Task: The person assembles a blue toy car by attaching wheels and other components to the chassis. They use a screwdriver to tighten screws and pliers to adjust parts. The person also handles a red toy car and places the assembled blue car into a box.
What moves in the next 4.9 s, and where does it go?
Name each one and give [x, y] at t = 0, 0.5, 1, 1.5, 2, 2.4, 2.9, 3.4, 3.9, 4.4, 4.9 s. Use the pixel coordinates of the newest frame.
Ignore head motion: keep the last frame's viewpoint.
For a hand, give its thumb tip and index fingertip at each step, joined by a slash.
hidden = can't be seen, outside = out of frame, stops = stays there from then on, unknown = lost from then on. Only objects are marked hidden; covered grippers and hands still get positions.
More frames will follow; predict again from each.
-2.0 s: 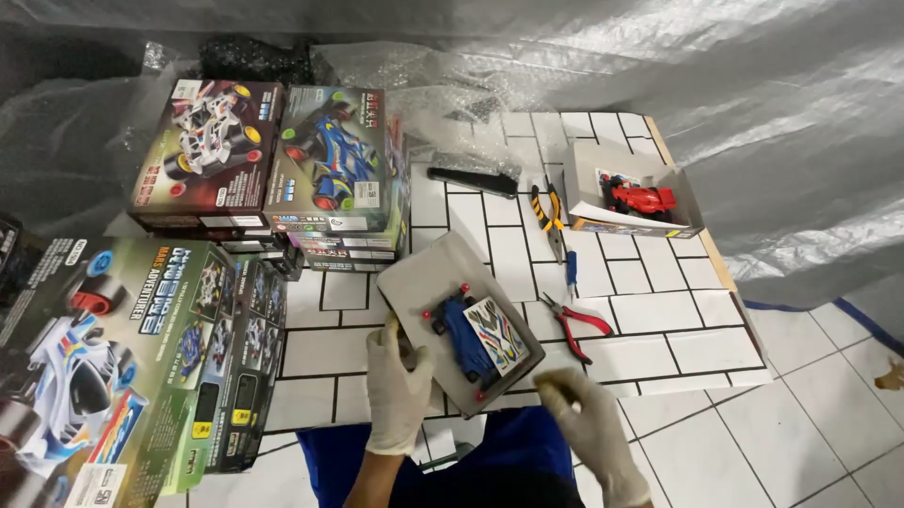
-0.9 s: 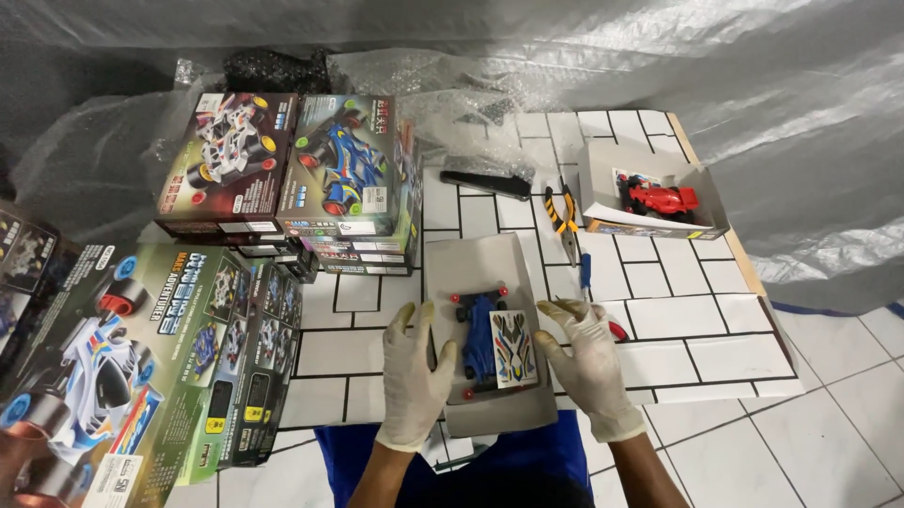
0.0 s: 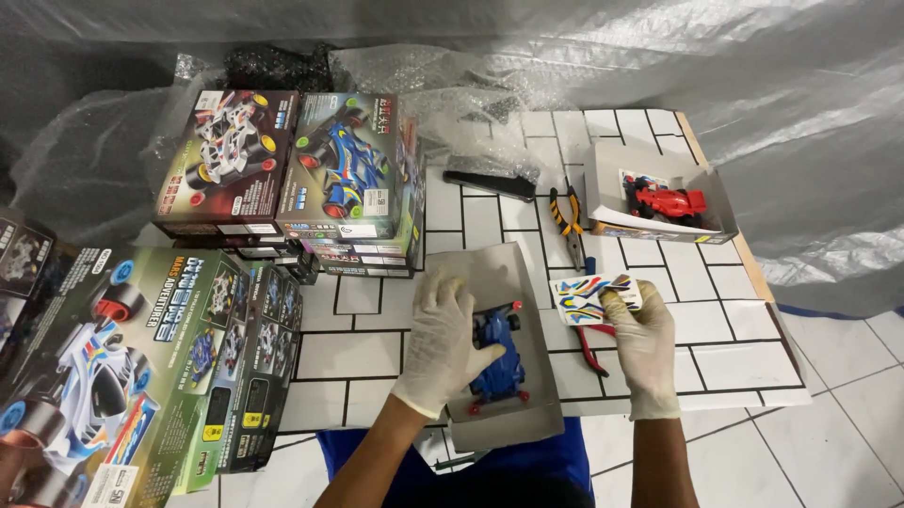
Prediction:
colourful sticker sheet: [595, 296] [507, 323] [505, 336] stops
blue toy car body shell: [496, 353] [457, 355] [437, 367] [442, 378] [496, 399] [518, 422] hidden hidden hidden [509, 337] [487, 327]
black toy car chassis: [496, 341] [446, 350] [384, 364] [392, 369] [488, 389] [535, 402] hidden hidden hidden [525, 312] [498, 314]
left hand: [508, 353]/[461, 300] [455, 338]/[441, 303] [461, 339]/[462, 306] [457, 332]/[460, 309] [487, 338]/[489, 328] [502, 330]/[460, 282] [513, 333]/[473, 267] [501, 328]/[472, 271] [506, 333]/[475, 282] [490, 304]/[470, 260] [450, 298]/[429, 257]
right hand: [606, 294]/[613, 286] [512, 313]/[514, 273] [478, 290]/[487, 303] [498, 309]/[486, 311] [503, 306]/[496, 304] [495, 319]/[495, 325] [498, 309]/[508, 314] [500, 307]/[497, 311] [509, 308]/[512, 304] [540, 323]/[531, 329] [505, 355]/[508, 351]

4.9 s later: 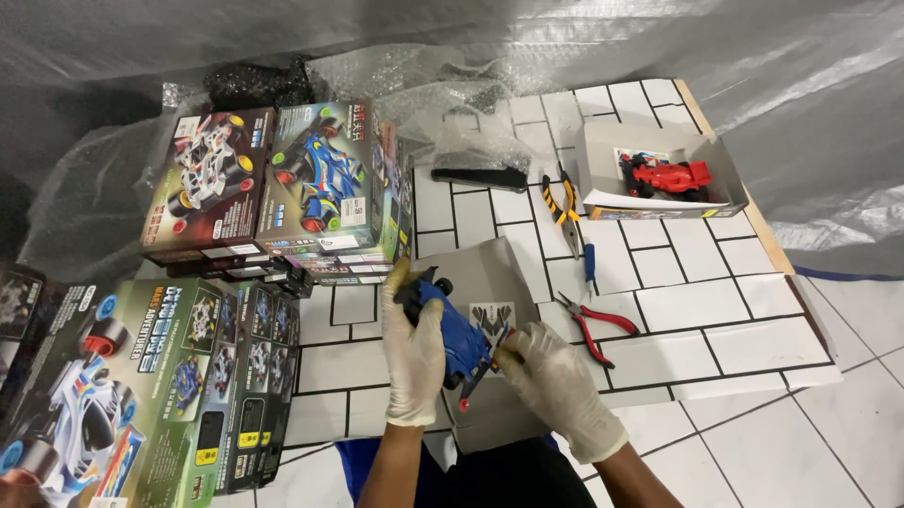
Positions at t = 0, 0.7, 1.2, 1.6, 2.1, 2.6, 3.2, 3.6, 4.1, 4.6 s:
blue toy car body shell: [458, 333] [467, 328] [479, 320] [482, 323] [477, 324] [478, 313] [467, 319] [467, 327] [471, 328] [476, 333]
black toy car chassis: [446, 325] [458, 322] [454, 289] [453, 284] [452, 298] [449, 285] [452, 316] [454, 322] [459, 323] [465, 329]
left hand: [432, 302]/[409, 262] [445, 288]/[425, 257] [455, 275]/[428, 249] [458, 279]/[429, 248] [453, 283]/[420, 246] [448, 278]/[414, 242] [438, 293]/[420, 262] [435, 300]/[414, 272] [440, 303]/[419, 275] [449, 309]/[427, 279]
right hand: [498, 354]/[501, 350] [515, 358]/[512, 351] [492, 367]/[499, 365] [502, 371]/[499, 361] [514, 353]/[514, 304] [487, 384]/[508, 361] [525, 364]/[524, 358] [503, 357]/[517, 337] [511, 353]/[510, 331] [516, 352]/[518, 346]

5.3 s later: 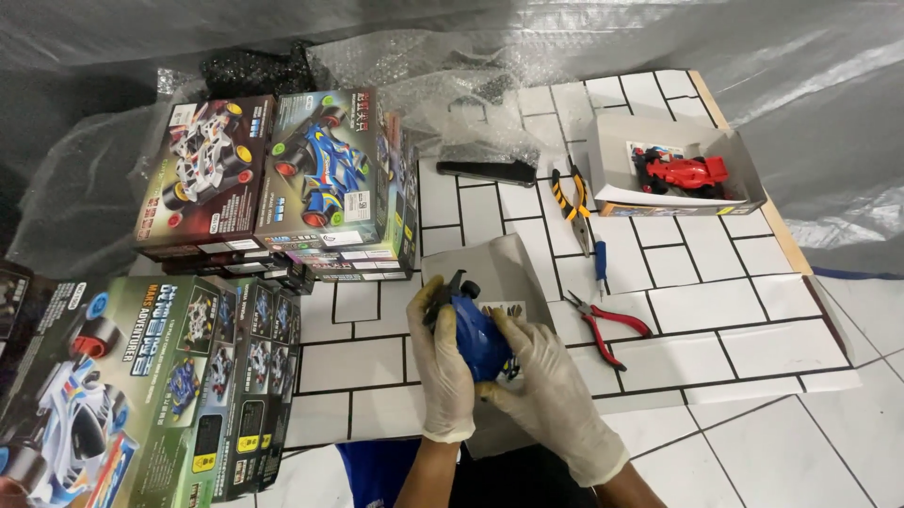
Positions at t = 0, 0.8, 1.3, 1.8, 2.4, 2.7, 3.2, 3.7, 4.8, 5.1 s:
blue toy car body shell: [479, 339] [512, 356] [518, 390] stops
black toy car chassis: [463, 320] [460, 338] [486, 324] [488, 319] [484, 323] [480, 328] [490, 342] [481, 363] [501, 317] [502, 317]
left hand: [444, 311]/[440, 282] [424, 313]/[436, 285] [469, 336]/[488, 289] [476, 341]/[475, 307] [474, 341]/[485, 313] [471, 345]/[475, 320] [482, 356]/[487, 335] [462, 369]/[476, 355] [484, 289]/[490, 309] [472, 294]/[474, 304]
right hand: [472, 390]/[498, 312] [488, 362]/[491, 321] [492, 329]/[492, 310] [485, 328]/[484, 312] [511, 326]/[518, 314] [531, 329]/[524, 312] [506, 327]/[506, 319] [474, 350]/[466, 342] [502, 311]/[508, 304] [504, 302]/[509, 301]

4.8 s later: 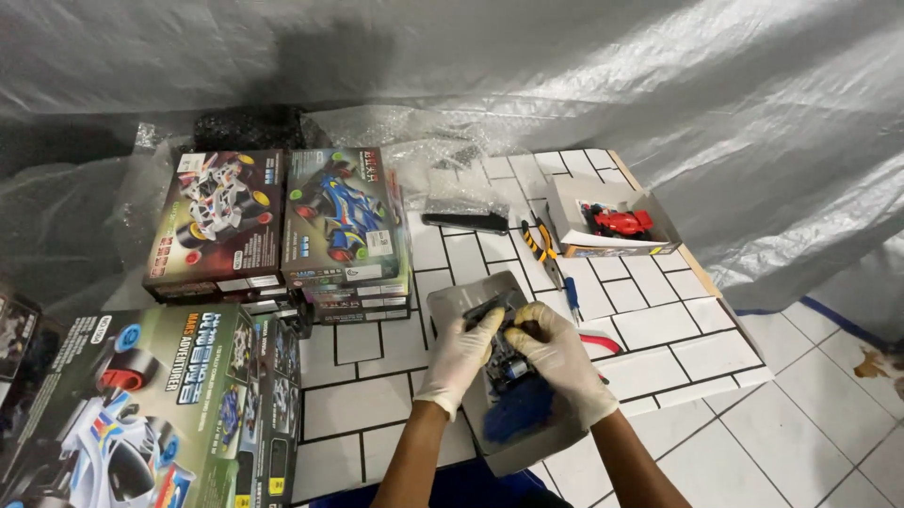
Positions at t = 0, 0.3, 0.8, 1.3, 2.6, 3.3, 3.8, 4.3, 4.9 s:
small black wheel: hidden hidden hidden [476, 350] [513, 341] [517, 333] [534, 320] [514, 298] [508, 303]
left hand: [500, 310]/[502, 329] [482, 319]/[483, 328] [456, 328]/[486, 319] [473, 344]/[467, 354] [519, 345]/[513, 349] [531, 333]/[529, 337] [542, 320]/[537, 322] [522, 303]/[519, 290] [493, 332]/[494, 320]
right hand: [508, 333]/[512, 327] [506, 327]/[509, 327] [502, 333]/[508, 317] [512, 342]/[511, 314] [524, 348]/[532, 333] [526, 343]/[527, 326] [541, 325]/[541, 314] [527, 310]/[522, 292] [522, 340]/[521, 325]

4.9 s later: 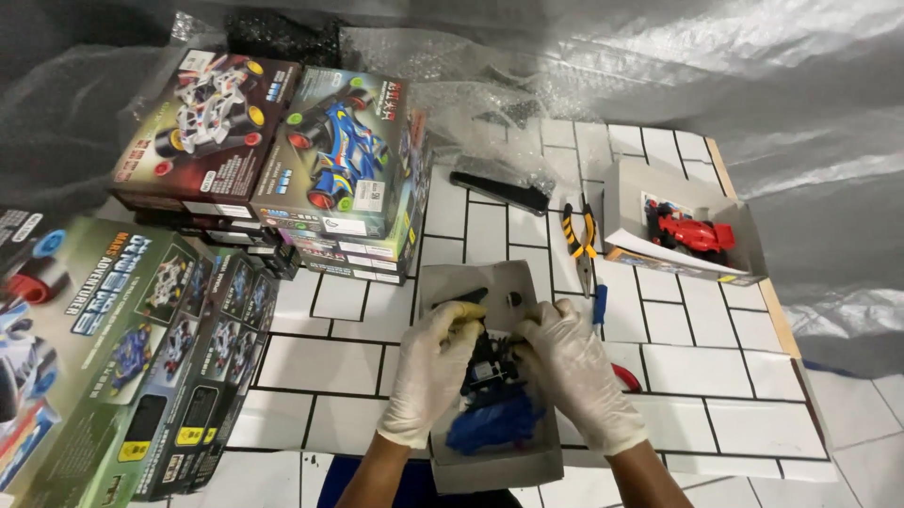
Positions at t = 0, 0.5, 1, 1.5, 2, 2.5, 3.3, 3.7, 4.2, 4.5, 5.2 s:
black toy car chassis: [483, 360] [483, 360] [483, 360] [483, 360] [483, 360] [483, 360] [483, 360] [483, 360] [483, 360] [476, 340] [479, 326]
left hand: [480, 329]/[486, 315] [471, 340]/[478, 331] [505, 389]/[474, 381] [471, 398]/[428, 397] [494, 387]/[463, 352] [492, 383]/[489, 372] [488, 398]/[488, 390] [496, 409]/[493, 398] [490, 422]/[480, 410] [481, 394]/[455, 346] [480, 381]/[448, 339]
right hand: [521, 344]/[524, 327] [509, 349]/[511, 335] [509, 366]/[489, 363] [527, 347]/[521, 337] [484, 375]/[490, 334] [505, 382]/[512, 374] [504, 395]/[510, 385] [515, 401]/[515, 387] [533, 422]/[532, 408] [529, 405]/[521, 374] [515, 377]/[522, 356]

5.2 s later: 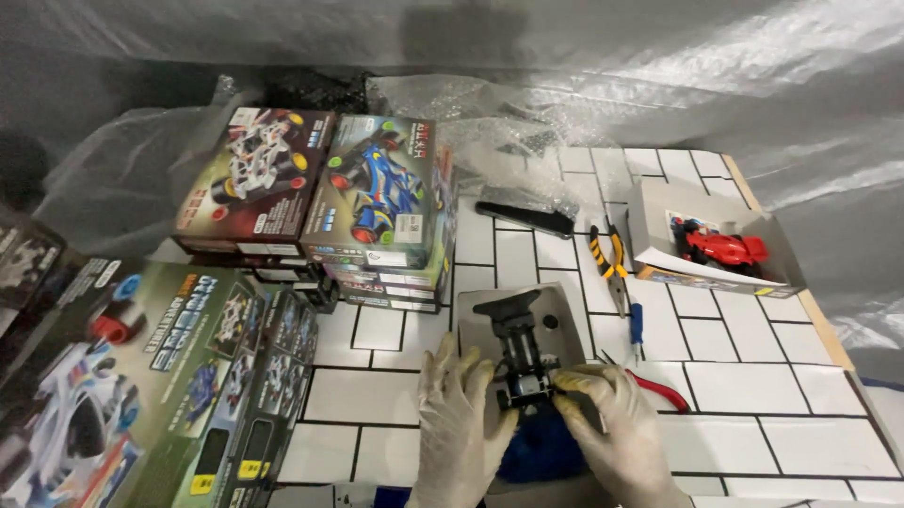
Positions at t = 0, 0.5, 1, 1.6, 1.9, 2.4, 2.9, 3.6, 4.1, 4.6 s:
black toy car chassis: [521, 353] [509, 371] [493, 410] [501, 393] [504, 377] [516, 372] [515, 370] [515, 377] [548, 357] [560, 353]
left hand: [523, 410]/[487, 369] [530, 434]/[527, 379] [544, 438]/[529, 381] [545, 427]/[536, 398] [539, 419]/[526, 392] [545, 417]/[538, 379] [545, 414]/[535, 382] [542, 420]/[522, 388] [545, 415]/[541, 394] [544, 420]/[539, 404]
right hand: [558, 404]/[564, 381] [563, 407]/[567, 403] [554, 406]/[561, 406] [542, 420]/[534, 391] [541, 419]/[542, 406] [543, 414]/[547, 412] [553, 412]/[550, 406] [618, 404]/[573, 393] [560, 382]/[553, 395] [562, 387]/[557, 383]

